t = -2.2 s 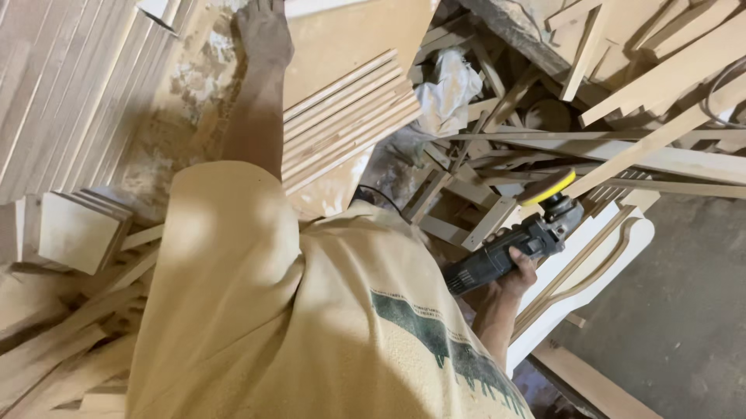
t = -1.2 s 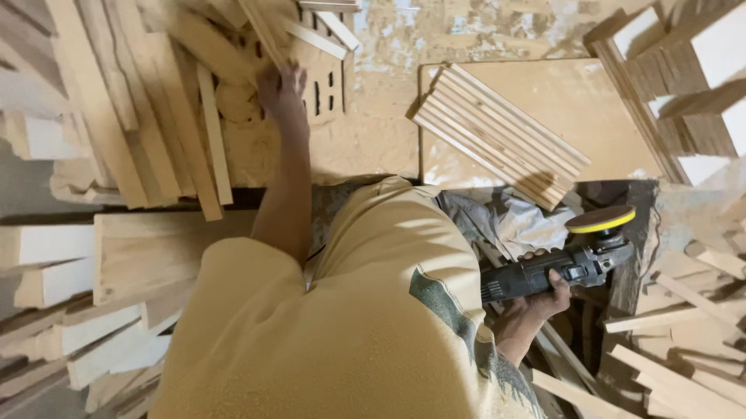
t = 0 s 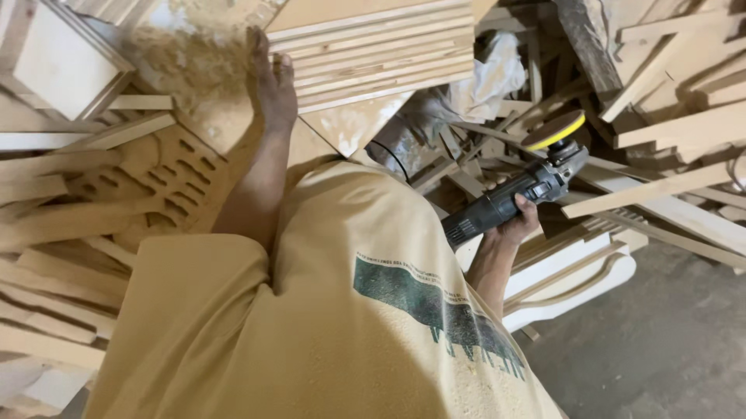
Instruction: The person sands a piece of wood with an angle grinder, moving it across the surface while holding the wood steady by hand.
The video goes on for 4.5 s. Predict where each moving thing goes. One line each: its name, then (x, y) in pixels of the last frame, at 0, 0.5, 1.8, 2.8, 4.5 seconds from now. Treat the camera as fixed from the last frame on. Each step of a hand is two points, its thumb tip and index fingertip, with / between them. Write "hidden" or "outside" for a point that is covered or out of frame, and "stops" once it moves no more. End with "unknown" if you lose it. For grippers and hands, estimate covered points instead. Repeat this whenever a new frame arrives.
angle grinder with yellow disc: (519, 196) (512, 181) (463, 75) (439, 65) (485, 114)
bundle of wooden slats: (371, 52) (371, 48) (348, 68) (347, 68) (354, 66)
left hand: (283, 54)/(258, 28) (352, 91)/(324, 20) (331, 122)/(331, 33) (331, 121)/(329, 35) (330, 116)/(330, 36)
right hand: (518, 199)/(514, 180) (505, 189)/(504, 167) (455, 106)/(461, 74) (425, 99)/(439, 59) (461, 143)/(485, 117)

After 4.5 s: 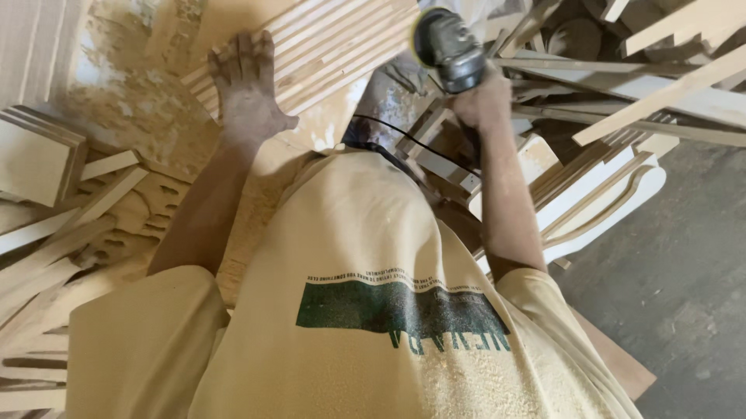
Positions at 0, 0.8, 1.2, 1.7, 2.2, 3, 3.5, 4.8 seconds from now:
angle grinder with yellow disc: (462, 70) (417, 18) (387, 101) (480, 114) (491, 148) (489, 175) (481, 159) (427, 19)
bundle of wooden slats: (305, 56) (297, 56) (306, 52) (307, 42) (269, 32) (309, 16) (308, 44) (300, 66)
left hand: (297, 120)/(265, 36) (299, 121)/(261, 33) (299, 121)/(261, 33) (315, 117)/(273, 23) (316, 87)/(228, 18) (272, 55)/outside (318, 98)/(281, 2) (287, 65)/(245, 39)
right hand: (442, 110)/(463, 72) (405, 63)/(421, 17) (409, 133)/(395, 86) (467, 130)/(471, 120) (473, 152)/(480, 150) (474, 180)/(476, 176) (465, 166)/(471, 159) (413, 66)/(421, 24)

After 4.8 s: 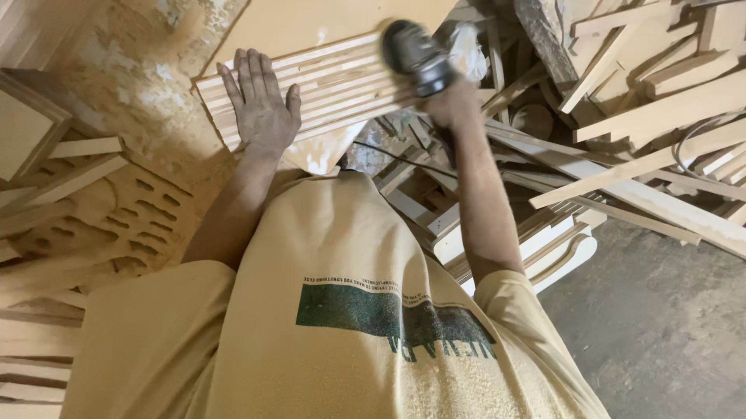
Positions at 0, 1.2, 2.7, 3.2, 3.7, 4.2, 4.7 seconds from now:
angle grinder with yellow disc: (431, 77) (390, 143) (475, 187) (481, 209) (482, 202) (479, 196) (473, 186)
bundle of wooden slats: (309, 90) (318, 89) (324, 77) (332, 107) (319, 73) (324, 82) (295, 23)
left hand: (298, 86)/(263, 55) (297, 83)/(261, 53) (346, 138)/(323, 51) (331, 160)/(330, 85) (311, 88)/(305, 58) (311, 114)/(342, 82) (302, 85)/outside
right hand: (414, 111)/(425, 80) (398, 174)/(402, 117) (456, 194)/(462, 189) (466, 209)/(471, 207) (470, 201)/(473, 198) (464, 195)/(470, 190) (459, 193)/(464, 186)

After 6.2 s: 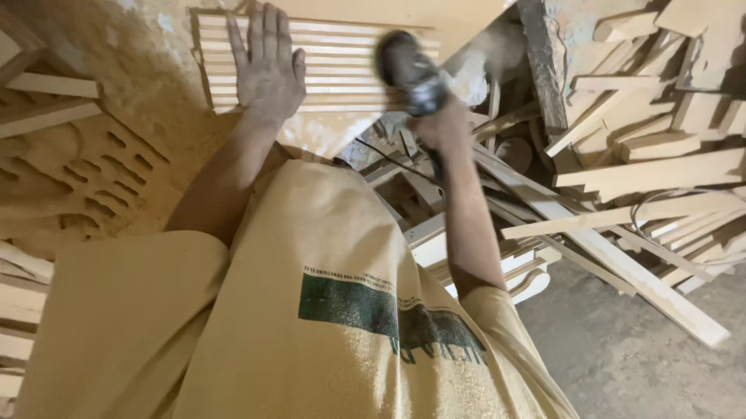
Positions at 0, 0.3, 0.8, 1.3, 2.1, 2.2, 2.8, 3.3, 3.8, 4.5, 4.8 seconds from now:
angle grinder with yellow disc: (422, 93) (434, 88) (380, 125) (371, 135) (464, 114) (451, 139) (449, 144) (424, 156) (457, 204) (466, 213) (458, 217)
bundle of wooden slats: (317, 65) (320, 67) (319, 62) (323, 62) (324, 65) (323, 65) (331, 65) (334, 65) (344, 74) (271, 46) (278, 29)
left hand: (306, 52)/(284, 11) (302, 52)/(283, 11) (302, 48)/(281, 9) (304, 49)/(282, 8) (304, 47)/(282, 9) (304, 46)/(282, 8) (307, 49)/(286, 12) (304, 49)/(285, 12) (348, 102)/(346, 31) (319, 85)/(237, 11) (323, 43)/outside
right hand: (405, 125)/(423, 89) (402, 115)/(427, 80) (391, 158)/(393, 108) (383, 163)/(386, 124) (447, 142)/(462, 122) (442, 162)/(457, 131) (432, 173)/(450, 142) (413, 189)/(429, 152) (445, 205)/(450, 199) (451, 211)/(451, 212) (442, 218)/(444, 215)

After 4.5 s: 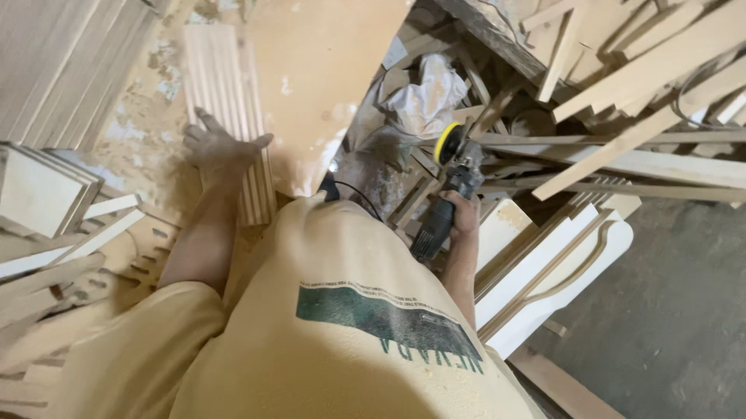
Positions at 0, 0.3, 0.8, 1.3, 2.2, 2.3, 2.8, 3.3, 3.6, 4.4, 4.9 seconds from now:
angle grinder with yellow disc: (457, 186) (453, 194) (454, 209) (438, 197) (382, 122) (409, 120) (366, 161) (349, 174) (392, 163) (413, 143) (344, 132)
bundle of wooden slats: (230, 122) (240, 113) (262, 112) (283, 132) (279, 141) (285, 142) (286, 143) (284, 138) stops
left hand: (275, 134)/(200, 111) (276, 107)/(202, 104) (246, 147)/(275, 78) (296, 169)/(292, 98) (270, 134)/(251, 111) (270, 133)/(251, 111) (270, 134)/(250, 111) (266, 130)/(248, 110) stops
right hand: (440, 190)/(444, 192) (436, 200)/(441, 199) (443, 210)/(448, 205) (425, 202)/(431, 195) (375, 151)/(383, 127) (400, 144)/(414, 134) (376, 186)/(377, 156) (366, 200)/(360, 162) (384, 190)/(395, 156) (402, 167)/(413, 149) (342, 159)/(348, 126)

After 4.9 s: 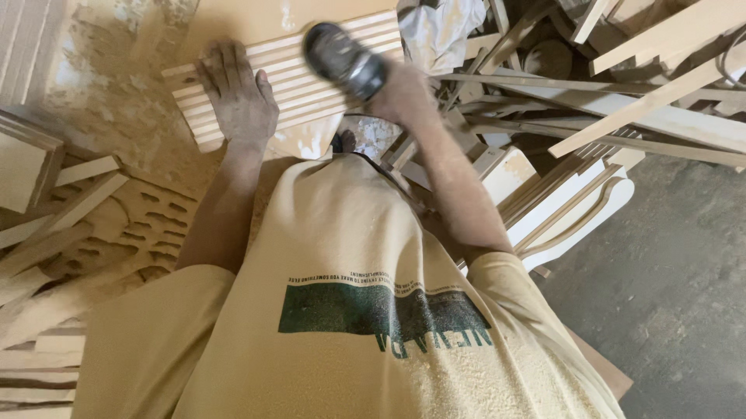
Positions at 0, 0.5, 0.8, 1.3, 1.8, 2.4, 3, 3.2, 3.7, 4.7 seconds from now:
angle grinder with yellow disc: (362, 76) (434, 129) (466, 127) (509, 173) (508, 175) (507, 167) (487, 148) (488, 149) (487, 134) (484, 146)
bundle of wooden slats: (287, 79) (287, 77) (289, 73) (287, 73) (287, 77) (249, 125) (183, 182) (154, 192) (145, 215) (98, 190)
left hand: (261, 70)/(236, 42) (261, 67)/(236, 41) (258, 65)/(227, 34) (316, 128)/(300, 30) (308, 126)/(305, 37) (301, 156)/(233, 99) (198, 181)/(164, 171) (171, 197)/(150, 185) (139, 224)/(142, 231) (139, 139)/(72, 115)
right hand: (360, 111)/(366, 67) (425, 152)/(439, 122) (447, 139)/(455, 134) (509, 169)/(503, 155) (509, 169)/(508, 156) (515, 159)/(512, 148) (489, 143)/(488, 134) (485, 139)/(487, 128) (493, 132)/(488, 100) (488, 142)/(482, 124)

